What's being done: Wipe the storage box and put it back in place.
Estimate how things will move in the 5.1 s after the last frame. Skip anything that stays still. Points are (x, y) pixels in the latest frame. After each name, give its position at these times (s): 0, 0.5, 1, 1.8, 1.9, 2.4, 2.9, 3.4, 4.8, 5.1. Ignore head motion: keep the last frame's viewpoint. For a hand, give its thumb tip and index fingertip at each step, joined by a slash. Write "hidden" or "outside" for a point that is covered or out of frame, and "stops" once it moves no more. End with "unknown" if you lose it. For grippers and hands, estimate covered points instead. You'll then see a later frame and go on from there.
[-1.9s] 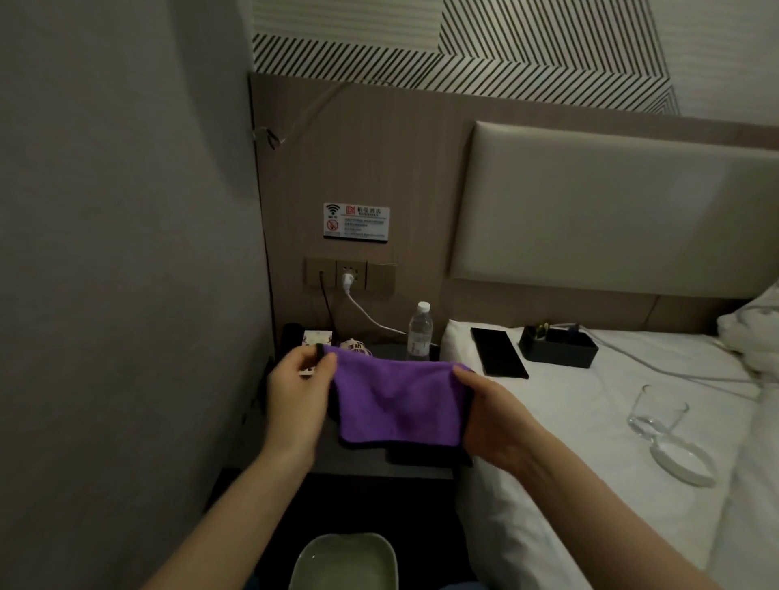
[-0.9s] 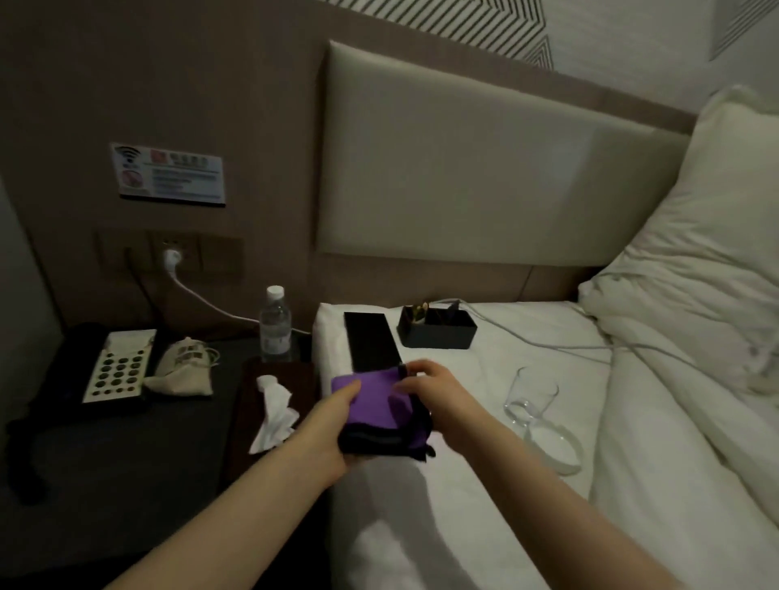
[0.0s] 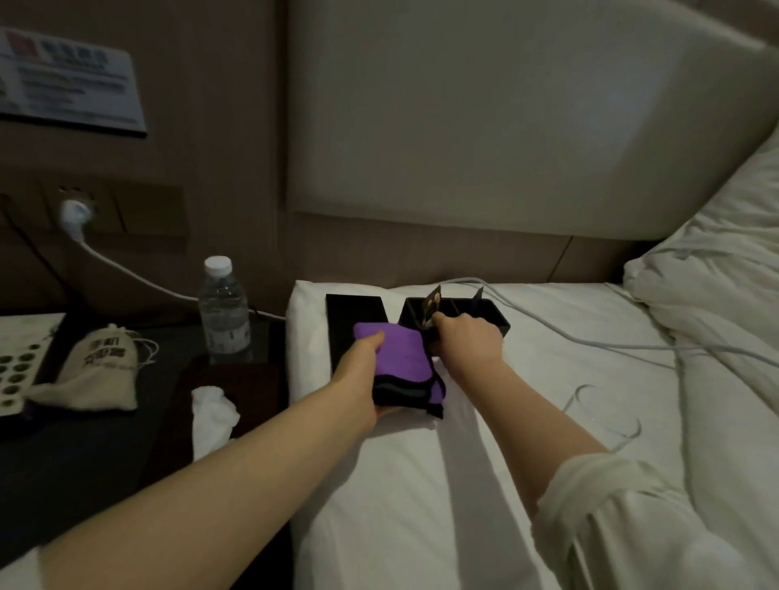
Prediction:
purple cloth with black trim: (399, 366) (360, 491) outside outside outside outside outside outside outside outside
black two-compartment storage box: (456, 321) (470, 429) outside outside outside outside outside outside outside outside
green printed tea packet: (431, 305) (432, 395) outside outside outside outside outside outside outside outside
dark tea packet: (477, 297) (509, 389) outside outside outside outside outside outside outside outside
left hand: (391, 335)/(392, 350) (347, 447)/(356, 464) outside outside outside outside outside outside outside outside
right hand: (444, 334)/(440, 319) (441, 438)/(432, 422) outside outside outside outside outside outside outside outside

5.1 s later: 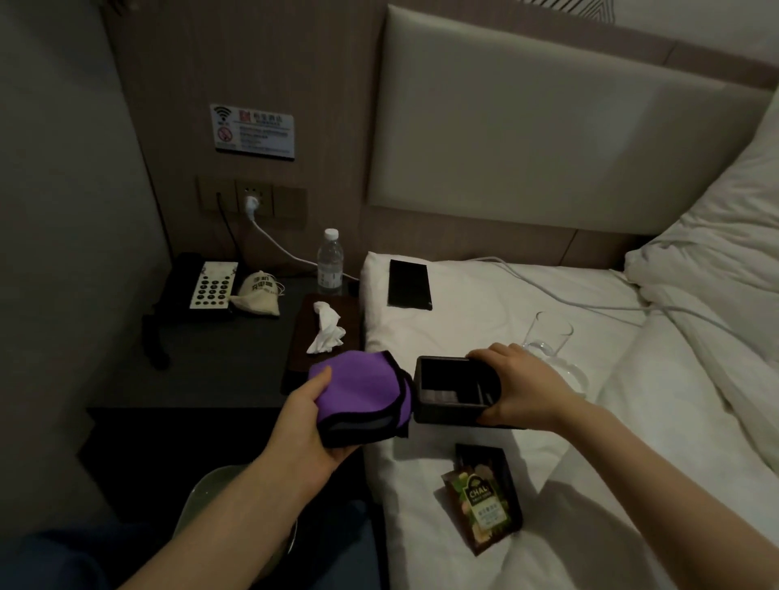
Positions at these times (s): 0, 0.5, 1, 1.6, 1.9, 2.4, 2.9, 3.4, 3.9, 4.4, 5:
purple cloth with black trim: (360, 395) (234, 267) (175, 346) (143, 361) (196, 353) (180, 317) (129, 300) (146, 294) (155, 280) (167, 276) (171, 318)
black two-compartment storage box: (469, 392) (337, 365) (204, 396) (141, 406) (162, 397) (209, 338) (185, 324) (182, 302) (200, 307) (232, 300) (256, 357)
left hand: (340, 367)/(355, 370) (204, 230)/(232, 226) (187, 328)/(206, 315) (164, 340)/(174, 278) (186, 348)/(197, 327) (163, 307)/(170, 312) (122, 300)/(109, 317) (156, 298)/(166, 297) (177, 304)/(181, 289) (174, 282)/(169, 286) (182, 307)/(185, 308)
right hand: (471, 415)/(463, 354) (338, 403)/(337, 301) (199, 437)/(197, 278) (138, 450)/(136, 279) (148, 453)/(147, 275) (193, 388)/(214, 273) (198, 382)/(198, 248) (205, 345)/(173, 270) (215, 382)/(177, 303) (238, 350)/(271, 251) (285, 367)/(269, 293)

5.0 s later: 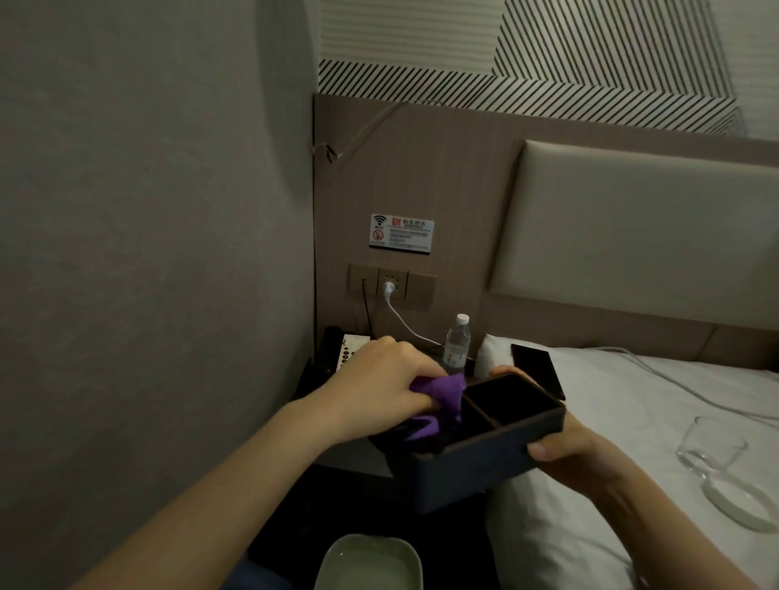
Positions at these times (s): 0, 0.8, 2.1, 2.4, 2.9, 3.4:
purple cloth with black trim: (436, 404) (427, 384) (430, 431) (451, 417) (453, 413) (451, 451)
black two-compartment storage box: (475, 440) (468, 389) (451, 430) (461, 429) stops
left hand: (446, 396)/(443, 397) (436, 381)/(431, 340) (444, 417)/(434, 393) (448, 416)/(449, 380) (443, 406)/(450, 388) (452, 451)/(453, 471)
right hand: (521, 455)/(482, 385) (506, 349)/(444, 358) (461, 372)/(425, 397) (483, 379)/(432, 401) (481, 384)/(435, 408) (482, 380)/(446, 397)

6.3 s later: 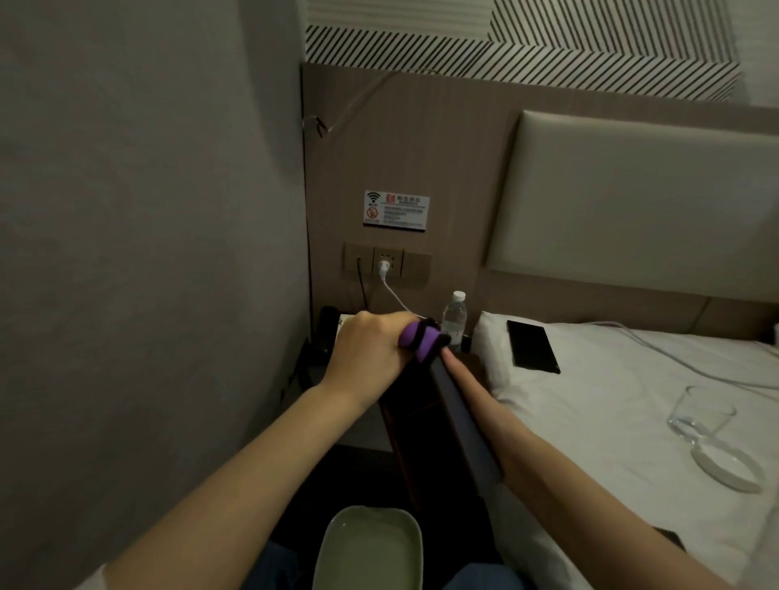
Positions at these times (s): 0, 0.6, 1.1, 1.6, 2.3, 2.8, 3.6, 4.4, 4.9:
purple cloth with black trim: (421, 341) (390, 322) (468, 347) (433, 339) (456, 330) (435, 337) (449, 345) (426, 338) (410, 347)
black two-compartment storage box: (441, 420) (443, 381) (456, 380) (444, 383) (462, 363) (452, 368) (450, 371) (477, 327) (452, 327)
left hand: (422, 337)/(427, 327) (410, 334)/(417, 334) (444, 342)/(457, 344) (411, 342)/(401, 264) (452, 364)/(451, 305) (423, 333)/(425, 347) (435, 346)/(433, 351) (442, 358)/(445, 358) (413, 365)/(421, 362)
right hand: (443, 354)/(445, 351) (442, 333)/(428, 336) (480, 317)/(435, 349) (456, 349)/(418, 357) (484, 341)/(439, 350) (472, 360)/(439, 353) (467, 344)/(427, 352) (500, 332)/(469, 317) (464, 327)/(450, 316)

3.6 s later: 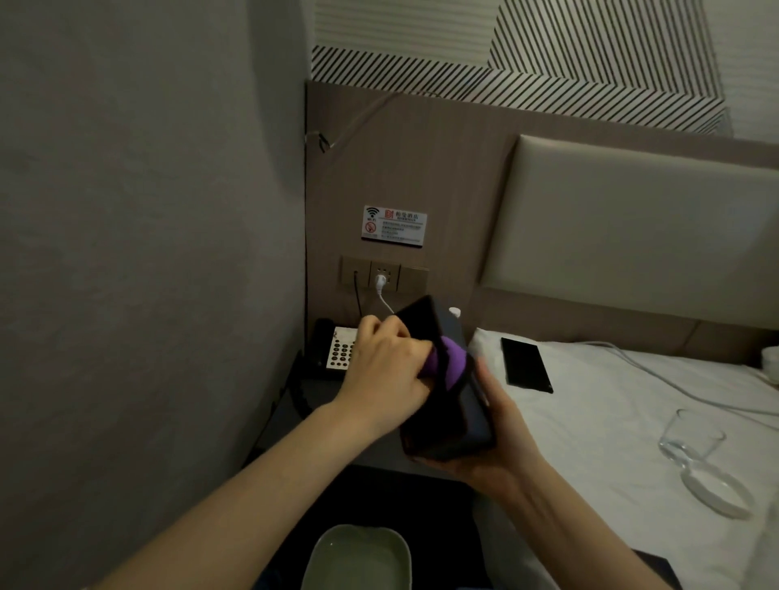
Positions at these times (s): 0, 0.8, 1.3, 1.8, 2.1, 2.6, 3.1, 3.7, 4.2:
purple cloth with black trim: (446, 364) (422, 355) (406, 364) (405, 353) (403, 409) (458, 371) (421, 363) (369, 367) (451, 347)
black two-compartment storage box: (446, 389) (473, 346) (448, 345) (442, 355) (457, 340) (478, 358) (461, 362) (454, 383) (453, 390)
left hand: (432, 364)/(429, 369) (437, 376)/(441, 376) (408, 382)/(416, 379) (430, 373)/(427, 374) (415, 397)/(426, 407) (475, 392)/(466, 404) (463, 398)/(467, 378) (361, 322)/(374, 329) (463, 360)/(473, 327)
right hand: (463, 363)/(423, 369) (496, 353)/(465, 336) (460, 346)/(447, 334) (455, 353)/(443, 343) (461, 345)/(466, 323) (497, 348)/(458, 348) (467, 341)/(438, 345) (457, 358)/(435, 363) (420, 392)/(424, 365)

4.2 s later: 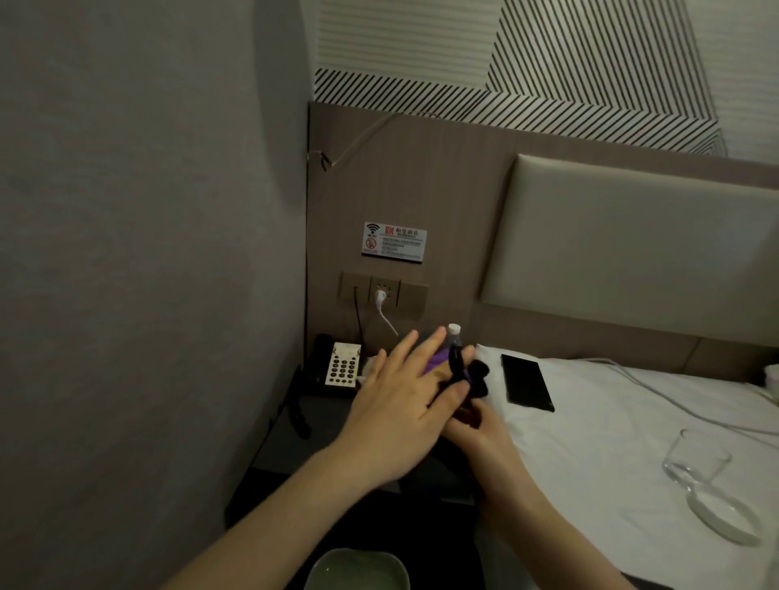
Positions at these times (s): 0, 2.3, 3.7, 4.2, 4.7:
purple cloth with black trim: (450, 367) (474, 397) (456, 348) (443, 355) (434, 351)
black two-compartment storage box: (453, 411) (500, 383) hidden (485, 386) (486, 393)
left hand: (463, 381)/(473, 347) (458, 414)/(474, 386) (509, 393)/(429, 299) (426, 341)/(426, 315) (415, 350)/(424, 323)
right hand: (420, 413)/(423, 385) (510, 381)/(470, 380) unknown

